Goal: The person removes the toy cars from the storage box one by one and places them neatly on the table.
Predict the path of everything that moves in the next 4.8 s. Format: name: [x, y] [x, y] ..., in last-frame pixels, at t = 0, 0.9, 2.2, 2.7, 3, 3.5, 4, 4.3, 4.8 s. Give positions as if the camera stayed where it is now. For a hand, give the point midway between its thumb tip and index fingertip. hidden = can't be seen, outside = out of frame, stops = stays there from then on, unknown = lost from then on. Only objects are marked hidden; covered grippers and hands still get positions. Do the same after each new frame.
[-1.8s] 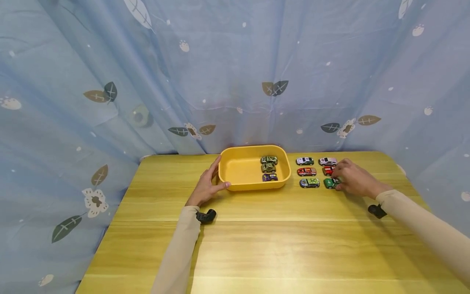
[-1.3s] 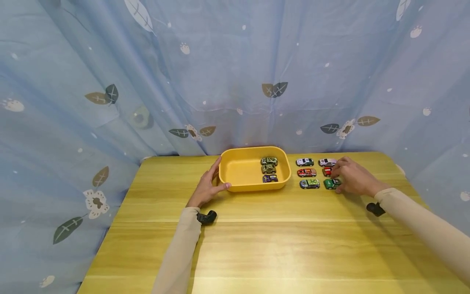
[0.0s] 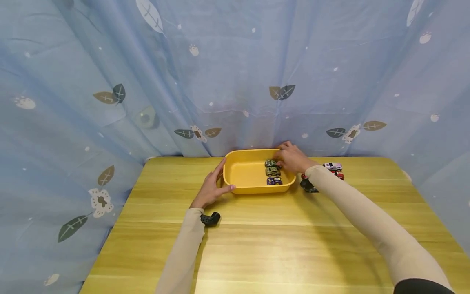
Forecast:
dark green camouflage toy car: [272, 163] [272, 162] [341, 151] [357, 160] [357, 164] stops
right hand: [273, 161] [275, 162] [343, 152] [361, 161] [360, 165] [358, 167] [355, 167] [354, 166] [309, 154]

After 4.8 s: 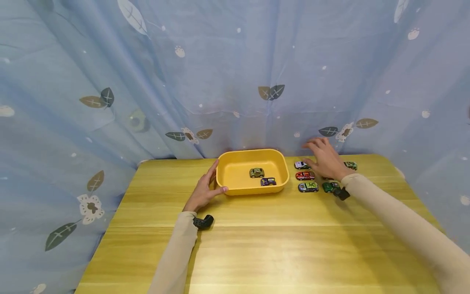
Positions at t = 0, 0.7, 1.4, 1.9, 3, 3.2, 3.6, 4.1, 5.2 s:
olive green toy car: [256, 172] [256, 173] [258, 171] [262, 164] [344, 167] [348, 171] [350, 173] stops
right hand: [302, 154] [255, 169] [258, 170] [262, 163] [344, 165] [349, 170] [352, 172] [350, 174] [284, 159]

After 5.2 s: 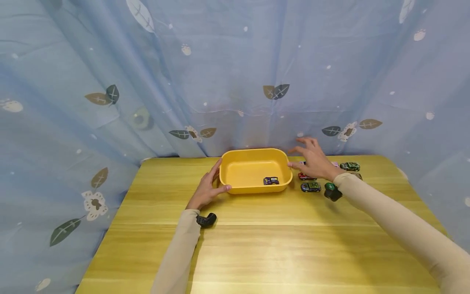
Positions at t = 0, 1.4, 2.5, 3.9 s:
dark blue toy car: [271, 180] [271, 175] [331, 152] [357, 188]
right hand: [288, 159] [269, 176] [330, 154] [356, 188]

